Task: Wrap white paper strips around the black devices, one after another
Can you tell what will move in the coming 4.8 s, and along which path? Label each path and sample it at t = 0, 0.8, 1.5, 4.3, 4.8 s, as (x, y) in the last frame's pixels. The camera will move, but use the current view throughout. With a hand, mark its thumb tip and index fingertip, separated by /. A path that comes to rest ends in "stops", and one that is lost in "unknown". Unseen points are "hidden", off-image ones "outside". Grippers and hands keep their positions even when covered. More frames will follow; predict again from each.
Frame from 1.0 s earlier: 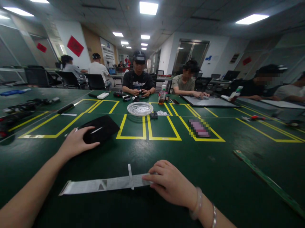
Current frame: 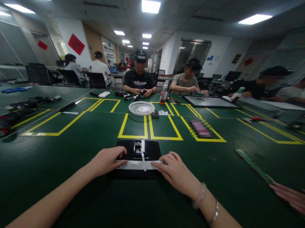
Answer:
white flat strip with tape tab: (130, 165) (129, 165) (129, 165) (42, 147) (111, 142)
left hand: (124, 160)/(125, 155) (124, 161)/(127, 153) (125, 162)/(129, 153) (65, 141)/(47, 150) (113, 145)/(117, 137)
right hand: (162, 168)/(152, 163) (156, 176)/(149, 167) (153, 177)/(147, 168) (159, 171)/(152, 159) (159, 169)/(152, 160)

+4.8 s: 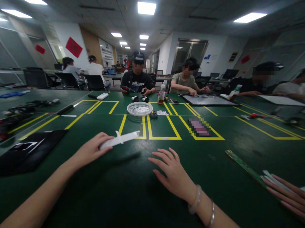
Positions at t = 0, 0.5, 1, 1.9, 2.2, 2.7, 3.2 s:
black glossy flat device: (30, 150) (30, 150) (73, 146) (121, 142) (134, 157) stops
white flat strip with tape tab: (109, 144) (122, 168) (120, 175) (115, 184) (118, 189) (128, 167) (126, 164)
left hand: (111, 146)/(115, 139) (122, 165)/(127, 153) unknown
right hand: (157, 169)/(149, 160) (154, 177)/(146, 170) (153, 185)/(143, 177) (154, 186)/(145, 185) (154, 186)/(147, 186) (159, 169)/(147, 166) (158, 167)/(147, 163)

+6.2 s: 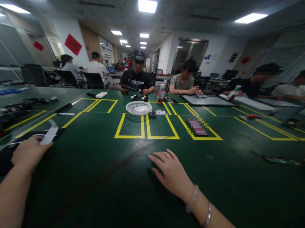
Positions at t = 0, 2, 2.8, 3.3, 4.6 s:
black glossy flat device: (26, 148) (40, 143) (135, 159) (136, 160) (133, 159)
white flat strip with tape tab: (39, 147) (114, 174) (112, 191) (126, 168) (123, 166)
left hand: (59, 142)/(60, 148) (65, 139)/(64, 142) (129, 180)/(138, 162) (125, 165)/(124, 164) (129, 179)/(136, 156)
right hand: (156, 168)/(148, 156) (152, 179)/(141, 174) (150, 192)/(142, 189) (156, 172)/(146, 170) (156, 167)/(149, 161)

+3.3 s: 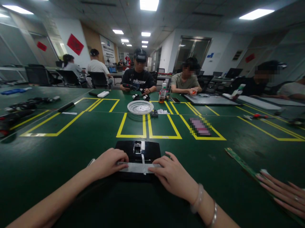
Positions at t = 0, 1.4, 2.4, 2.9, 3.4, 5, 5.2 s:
black glossy flat device: (138, 160) (135, 159) (46, 140) (43, 142) (43, 142) hidden (50, 141)
white flat strip with tape tab: (128, 167) (125, 166) (49, 145) (51, 145) (54, 142) (121, 177) (121, 177)
left hand: (127, 165)/(126, 164) (131, 178)/(138, 156) (68, 138)/(57, 143) (71, 141)/(52, 151) (74, 137)/(68, 143) unknown
right hand: (158, 172)/(148, 170) (158, 167)/(151, 161) (157, 171)/(151, 171) (157, 171)/(151, 172) (156, 172)/(150, 172) (154, 189)/(147, 179) (154, 189)/(148, 180)

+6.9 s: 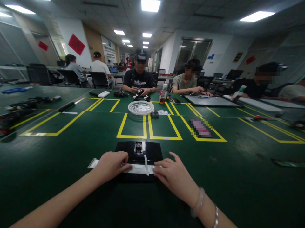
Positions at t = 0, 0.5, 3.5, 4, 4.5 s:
white flat strip with tape tab: (128, 168) (127, 169) hidden hidden (65, 143)
right hand: (157, 174)/(152, 172) (155, 179)/(151, 173) (159, 173)/(160, 176) (158, 173)/(159, 177) (159, 172)/(156, 173)

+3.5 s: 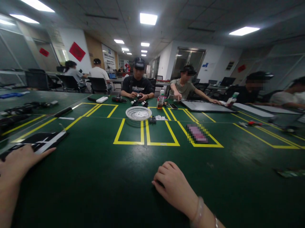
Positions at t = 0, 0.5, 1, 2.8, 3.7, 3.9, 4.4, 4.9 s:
black glossy flat device: (29, 149) (29, 149) (29, 149) (64, 137) (132, 166) stops
white flat strip with tape tab: hidden hidden (60, 150) (111, 196) (117, 189) (125, 174) stops
right hand: (155, 181)/(156, 184) (155, 181)/(155, 185) (155, 180)/(152, 181) (151, 194)/(143, 186) (151, 189)/(144, 184) (156, 178)/(148, 174) (162, 181)/(144, 175) (150, 190)/(143, 177)

